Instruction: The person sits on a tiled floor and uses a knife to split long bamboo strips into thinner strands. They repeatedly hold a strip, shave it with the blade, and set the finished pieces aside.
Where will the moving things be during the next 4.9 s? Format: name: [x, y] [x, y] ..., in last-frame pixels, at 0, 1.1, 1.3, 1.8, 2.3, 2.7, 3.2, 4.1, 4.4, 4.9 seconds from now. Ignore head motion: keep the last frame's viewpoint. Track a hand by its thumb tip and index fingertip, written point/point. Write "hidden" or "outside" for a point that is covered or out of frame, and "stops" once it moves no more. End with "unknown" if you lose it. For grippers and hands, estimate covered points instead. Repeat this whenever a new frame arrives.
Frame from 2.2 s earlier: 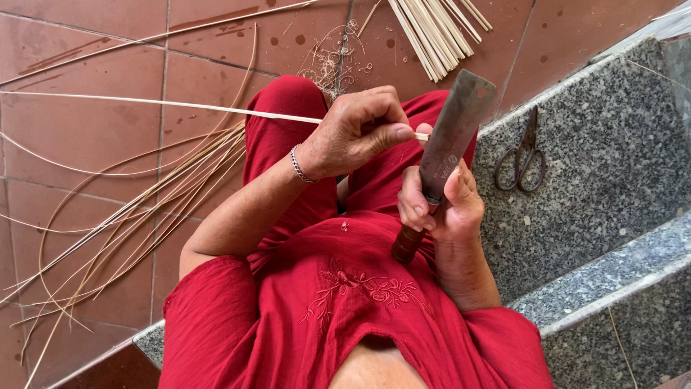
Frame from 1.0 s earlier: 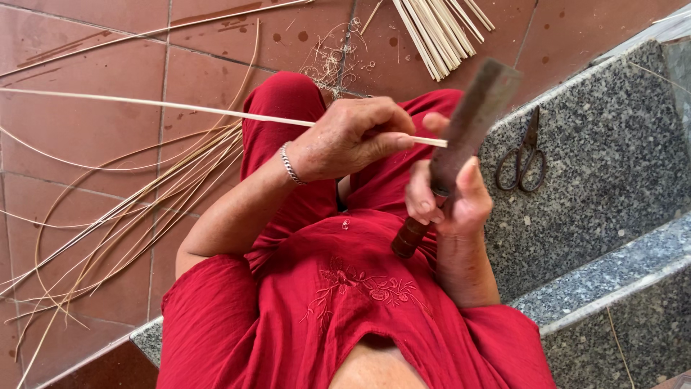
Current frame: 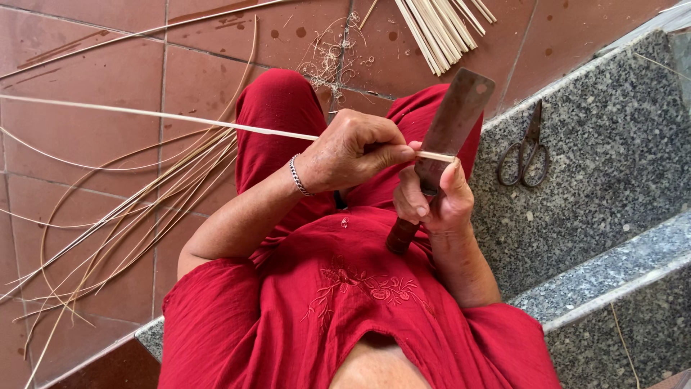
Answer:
wooden-handled cleaver knife: [441, 153] [438, 143] [438, 135] [427, 65] [436, 94] [463, 96] [502, 81] [433, 102] [438, 97] [490, 62]
long pale bamboo strip: [221, 124] [244, 133] [247, 131] [233, 136] [226, 131] [186, 134] [263, 85] [251, 90] [248, 108] [378, 68]
left hand: [410, 157]/[404, 151] [407, 144]/[402, 142] [420, 134]/[409, 89] [455, 124]/[458, 118] [443, 118]/[422, 108] [332, 135]/[329, 132] outside [512, 75]/[527, 11] [486, 70]/[466, 58] outside/[396, 14]
right hand: [463, 166]/[412, 144] [460, 149]/[410, 136] [468, 135]/[417, 133] [445, 118]/[410, 142] [467, 93]/[413, 108] [491, 79]/[443, 78] [531, 68]/[488, 63] [451, 66]/[419, 94] [465, 67]/[426, 85] [525, 41]/[469, 42]

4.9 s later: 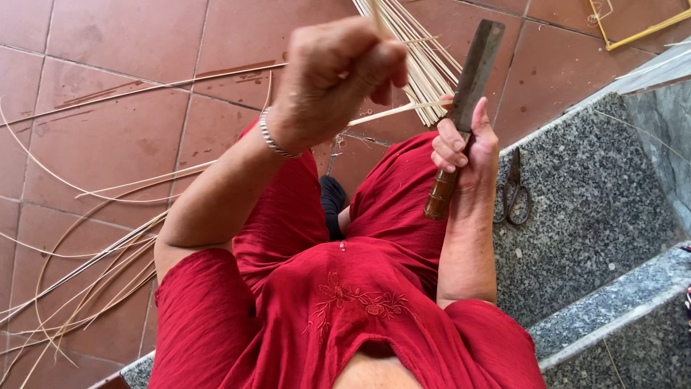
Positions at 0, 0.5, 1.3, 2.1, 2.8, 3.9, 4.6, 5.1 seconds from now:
wooden-handled cleaver knife: [464, 117] [460, 115] [398, 157] [441, 344] [484, 263] [456, 88] [456, 74] [438, 59]
long pale bamboo strip: [373, 117] [356, 116] [257, 162] [330, 308] [316, 258] [298, 138] [287, 123] [280, 90]
left hand: [397, 45]/[387, 76] [384, 37]/[396, 50] [437, 105]/[452, 55] [325, 291]/[312, 262] [251, 215]/[228, 192] [275, 142]/[270, 140] [251, 134]/[255, 132] [246, 112]/[250, 111]
right hand: [490, 101]/[446, 101] [493, 98]/[440, 95] [423, 132]/[390, 146] [459, 314]/[376, 320] [497, 284]/[399, 277] [483, 79]/[440, 87] [478, 58]/[448, 67] [461, 48]/[417, 41]

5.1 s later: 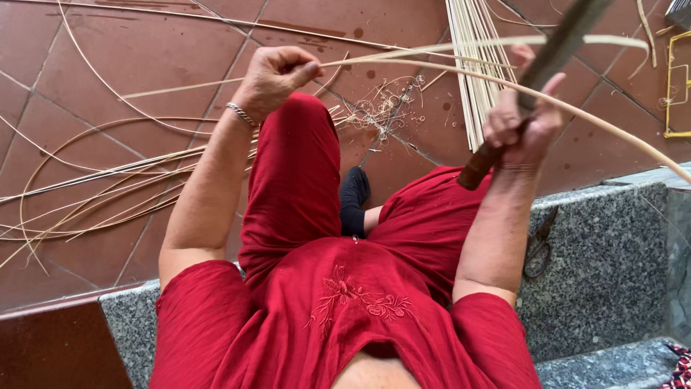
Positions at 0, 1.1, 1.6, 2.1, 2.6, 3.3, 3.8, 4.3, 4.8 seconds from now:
wooden-handled cleaver knife: [534, 84] [307, 325] [342, 282] [488, 174] [545, 104] [527, 88] [527, 85] [421, 127] [398, 152]
long pale bamboo strip: [362, 59] [358, 322] [310, 256] [351, 166] [371, 104] [369, 79] [378, 74] [383, 105] [434, 130]
left hand: [318, 70]/[321, 70] [320, 309]/[326, 255] [274, 233]/[266, 176] [315, 142]/[302, 131] [330, 103]/[326, 93] [311, 86]/[314, 82] [306, 79]/[307, 76] [354, 116]/[352, 122] [372, 139]/[371, 141]
right hand: [566, 82]/[519, 59] [387, 320]/[326, 291] [405, 300]/[342, 258] [520, 204]/[446, 168] [575, 113]/[521, 101] [554, 77]/[518, 69] [559, 72]/[529, 59] [446, 113]/[409, 102] [421, 133]/[382, 127]

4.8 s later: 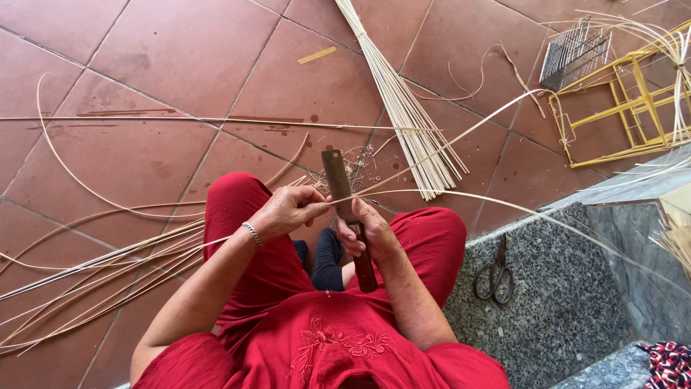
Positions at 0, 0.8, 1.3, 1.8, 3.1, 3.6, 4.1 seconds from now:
wooden-handled cleaver knife: [347, 214] [358, 229] [348, 238] [356, 239] [347, 244] [342, 243] [349, 238]
long pale bamboo strip: [373, 193] [391, 211] [411, 212] [437, 216] [412, 223] [415, 212] [414, 214]
left hand: [324, 207]/[324, 209] [331, 223]/[328, 222] [335, 228]/[332, 230] [322, 233]/[315, 237] [325, 242]/[317, 246] [326, 242]/[322, 244] [316, 244]/[312, 247]
right hand: [362, 196]/[331, 196] [375, 215]/[333, 216] [366, 225]/[333, 223] [374, 225]/[328, 228] [367, 235]/[329, 235] [359, 235]/[325, 238] [365, 232]/[324, 238]

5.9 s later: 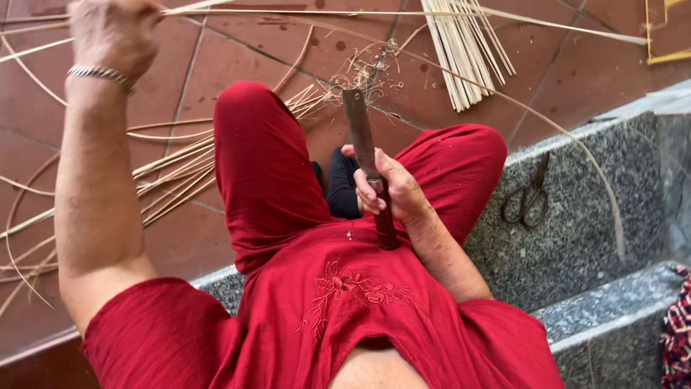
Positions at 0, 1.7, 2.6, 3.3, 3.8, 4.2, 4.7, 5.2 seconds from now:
wooden-handled cleaver knife: [367, 162] [405, 92] [396, 88] [541, 95] [448, 94] [480, 119] [446, 144] [444, 149]
long pale bamboo strip: [216, 11] hidden [308, 63] [264, 47] [240, 31] [209, 81] [214, 77] [218, 83]
thin split bamboo strand: [453, 73] outside stops
right hand: [381, 149]/[346, 150] [426, 67]/[387, 70] [422, 71]/[389, 55] [574, 95]/[528, 61] [480, 94]/[423, 76] [499, 131]/[468, 101] [471, 150]/[440, 107] [466, 159]/[431, 118]

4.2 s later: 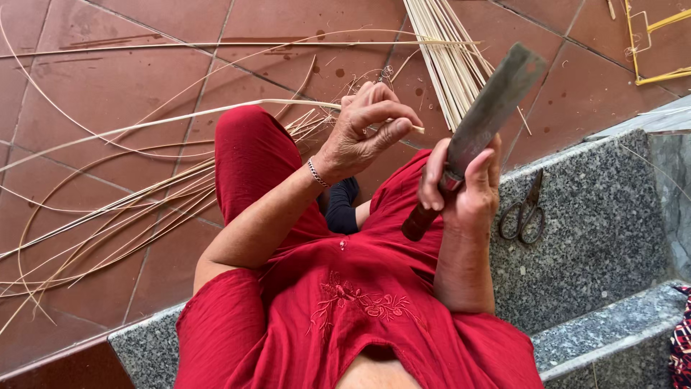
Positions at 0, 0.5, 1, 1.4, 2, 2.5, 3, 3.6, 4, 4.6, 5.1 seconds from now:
wooden-handled cleaver knife: [472, 140] [440, 164] [438, 169] [440, 172] [440, 172] [439, 169] [446, 168] [445, 164] [442, 168] [448, 162] [439, 165]
left hand: [410, 128]/[415, 127] [413, 142]/[411, 133] [412, 144]/[403, 139] [415, 146]/[409, 143] [417, 148]/[410, 147] [419, 151]/[408, 144] [426, 153]/[416, 146] [428, 151]/[417, 143] [427, 151]/[411, 145] [419, 149]/[409, 142] [419, 150]/[399, 149]
right hand: [491, 152]/[460, 123] [464, 170]/[434, 129] [459, 179]/[425, 140] [461, 182]/[427, 143] [461, 182]/[427, 144] [458, 179]/[425, 144] [463, 185]/[432, 143] [462, 180]/[433, 140] [464, 177]/[428, 142] [469, 171]/[433, 138] [464, 166]/[418, 143]

